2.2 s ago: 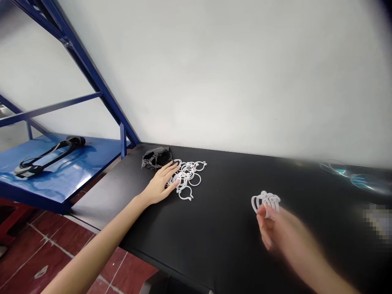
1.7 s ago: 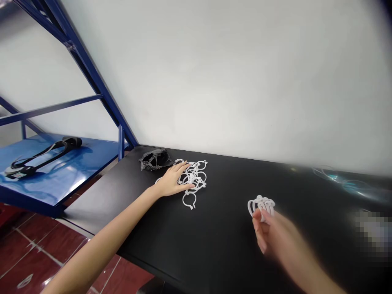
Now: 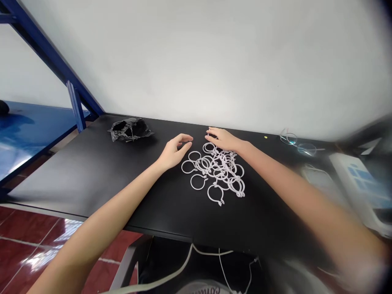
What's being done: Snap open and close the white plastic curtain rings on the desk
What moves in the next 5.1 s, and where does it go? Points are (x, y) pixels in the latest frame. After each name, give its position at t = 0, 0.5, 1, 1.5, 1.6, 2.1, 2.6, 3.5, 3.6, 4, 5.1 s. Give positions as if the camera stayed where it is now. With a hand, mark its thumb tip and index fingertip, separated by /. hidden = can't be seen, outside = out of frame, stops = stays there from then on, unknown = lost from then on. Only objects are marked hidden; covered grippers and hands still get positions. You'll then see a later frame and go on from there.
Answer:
white plastic curtain ring: (188, 167) (188, 167) (188, 177) (211, 178) (215, 180) (214, 176) (208, 167) (180, 150) stops
white plastic curtain ring: hidden hidden hidden hidden hidden hidden hidden (203, 165) (203, 166) (206, 170) (216, 187)
left hand: (191, 143)/(193, 141) (200, 160)/(200, 156) (191, 171)/(190, 168) (212, 173)/(208, 171) (216, 176)/(213, 174) (226, 194)/(227, 174) (215, 178)/(217, 165) (208, 172)/(212, 162) (208, 171)/(210, 165) (210, 169)/(214, 169) (226, 197)/(221, 187)
right hand: (207, 137)/(206, 135) (235, 150)/(231, 148) (249, 158)/(243, 155) (230, 182)/(228, 171) (226, 184)/(224, 173) (229, 183)/(227, 178) (229, 179)/(228, 165) (235, 172)/(232, 169) (235, 172)/(231, 170) (227, 179)/(224, 171) (224, 192)/(223, 193)

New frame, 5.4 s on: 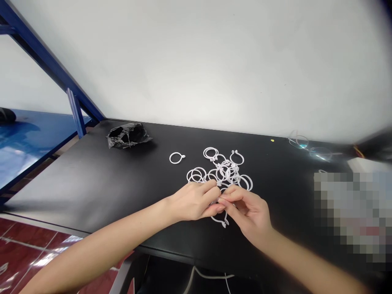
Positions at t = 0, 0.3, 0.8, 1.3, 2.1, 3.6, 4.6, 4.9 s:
white plastic curtain ring: (217, 201) (193, 160) (182, 158) (169, 155) stops
white plastic curtain ring: hidden hidden (198, 176) (198, 176) (215, 175) (210, 186) (217, 188) (182, 149)
left hand: (225, 209)/(215, 203) (200, 161)/(197, 161) (188, 158)/(191, 155) (195, 189)/(204, 173) (210, 178)/(209, 177) (220, 199)/(221, 188) (220, 199)/(227, 183) (186, 157)/(188, 144)
right hand: (222, 202)/(222, 208) (228, 192)/(228, 179) (232, 186)/(231, 180) (233, 186)/(231, 183) (231, 185)/(229, 182) (239, 174)/(240, 175) (234, 190)/(231, 190) (238, 186)/(235, 171)

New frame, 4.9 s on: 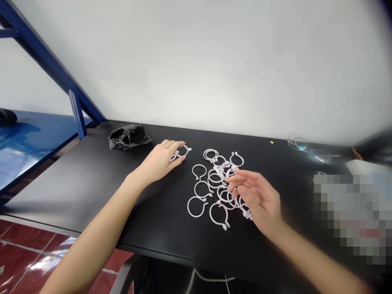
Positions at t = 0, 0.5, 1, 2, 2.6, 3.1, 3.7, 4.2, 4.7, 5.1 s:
white plastic curtain ring: (183, 150) (177, 156) (169, 162) stops
white plastic curtain ring: (199, 171) (199, 171) (198, 171) (180, 156) (182, 152) stops
white plastic curtain ring: (202, 189) (202, 189) (202, 189) (202, 189) (204, 187) (208, 184) (193, 172) (177, 161) (179, 167) (179, 167)
white plastic curtain ring: (196, 207) (196, 207) (196, 207) (196, 207) (196, 207) (196, 207) (196, 207) (197, 210) (211, 194) (209, 190)
left hand: (186, 159)/(188, 145) (182, 166)/(198, 156) (201, 175)/(198, 178) (187, 160)/(190, 150) (209, 199)/(217, 177) (219, 198)/(218, 179) (209, 176)/(202, 171) (188, 164)/(181, 155) (223, 205)/(221, 190) (221, 199)/(220, 188)
right hand: (238, 187)/(235, 172) (235, 185)/(231, 180) (234, 186)/(229, 183) (217, 198)/(208, 196) (217, 203)/(203, 202) (223, 193)/(218, 190) (217, 203)/(213, 189) (208, 217)/(200, 216) (218, 201)/(210, 198) (223, 195)/(220, 191)

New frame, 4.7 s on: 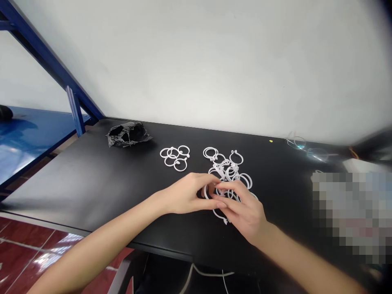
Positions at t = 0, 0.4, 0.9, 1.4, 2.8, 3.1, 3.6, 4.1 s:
white plastic curtain ring: (211, 192) (209, 188) (211, 202) (179, 157) (174, 161) stops
white plastic curtain ring: (220, 210) (220, 210) (220, 210) (220, 210) (209, 192) (205, 210) (193, 172) (179, 158)
white plastic curtain ring: hidden hidden hidden hidden (222, 211) (221, 210) (221, 209) (217, 202)
left hand: (224, 203)/(221, 189) (221, 197)/(220, 186) (224, 216)/(215, 199) (190, 162)/(184, 155) (223, 202)/(218, 188) (219, 215)/(214, 208) (207, 175)/(201, 168) (189, 162)/(185, 157)
right hand: (218, 199)/(210, 196) (223, 193)/(220, 189) (221, 209)/(213, 206) (214, 219)/(213, 204) (221, 201)/(220, 201) (221, 218)/(215, 219) (216, 209)/(217, 201) (213, 210)/(211, 213)

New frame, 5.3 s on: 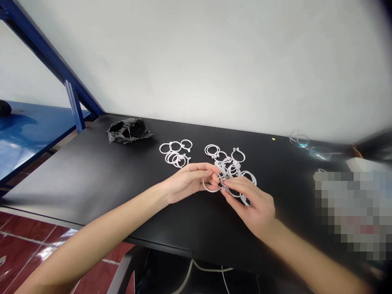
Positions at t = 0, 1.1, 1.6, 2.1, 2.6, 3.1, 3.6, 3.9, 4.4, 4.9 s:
white plastic curtain ring: (212, 182) (183, 157) (183, 159) (183, 159) (183, 159) hidden hidden hidden hidden hidden
white plastic curtain ring: hidden (213, 193) (223, 189) (212, 190) (210, 191) (188, 161) (177, 159) hidden hidden hidden
white plastic curtain ring: hidden hidden hidden (197, 168) (197, 168) (183, 169) (170, 170) hidden hidden hidden
left hand: (214, 172)/(220, 174) (191, 157)/(186, 150) (217, 177)/(220, 169) (227, 198)/(225, 187) (221, 194)/(213, 192) (191, 162)/(189, 164) (184, 157)/(183, 157) (191, 159)/(193, 158) (190, 156)/(194, 156) (202, 154)/(208, 148)
right hand: (227, 192)/(221, 187) (215, 200)/(213, 206) (226, 199)/(221, 202) (228, 195)/(226, 188) (227, 197)/(223, 192) (234, 188)/(229, 184) (241, 186)/(236, 185) stops

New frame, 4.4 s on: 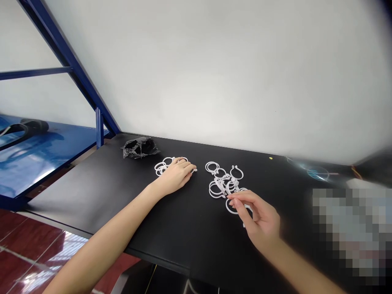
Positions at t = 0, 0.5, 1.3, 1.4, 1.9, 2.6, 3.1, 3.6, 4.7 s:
white plastic curtain ring: (213, 167) (213, 167) (216, 189) (216, 191) (213, 198) (182, 163) (177, 164) (177, 164) hidden
white plastic curtain ring: (211, 166) (211, 166) (211, 166) (211, 166) (211, 166) (211, 166) (206, 170) (224, 196) (177, 160)
left hand: (191, 172)/(195, 172) (202, 171)/(208, 165) (223, 204)/(225, 186) (223, 208)/(225, 190) (226, 210)/(217, 195) (186, 163)/(185, 159) (205, 176)/(212, 176) (219, 196)/(222, 203) (188, 155)/(183, 161)
right hand: (236, 203)/(232, 201) (236, 200)/(231, 199) (228, 200)/(226, 192) (229, 201)/(225, 198) (226, 201)/(223, 198) (234, 198)/(228, 192) (235, 200)/(228, 196) (233, 196)/(231, 190) (231, 200)/(229, 192)

